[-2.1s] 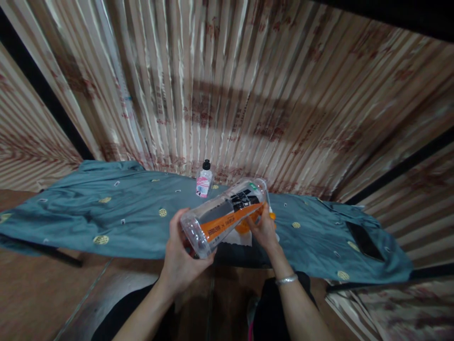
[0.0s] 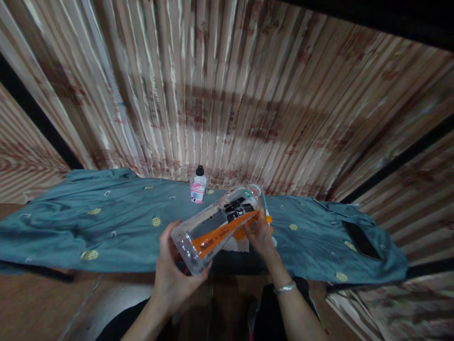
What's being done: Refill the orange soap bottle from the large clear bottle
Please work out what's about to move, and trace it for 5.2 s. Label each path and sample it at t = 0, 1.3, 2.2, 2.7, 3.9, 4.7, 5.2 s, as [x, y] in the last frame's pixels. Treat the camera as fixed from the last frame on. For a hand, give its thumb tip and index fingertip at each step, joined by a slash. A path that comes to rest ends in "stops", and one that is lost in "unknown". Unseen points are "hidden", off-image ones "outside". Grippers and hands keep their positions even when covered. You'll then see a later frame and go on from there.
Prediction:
left hand: [207, 255]/[181, 223] [208, 255]/[181, 223] [208, 255]/[181, 223] [212, 258]/[176, 219] [218, 267]/[182, 223] [210, 261]/[181, 224] [208, 258]/[175, 222]

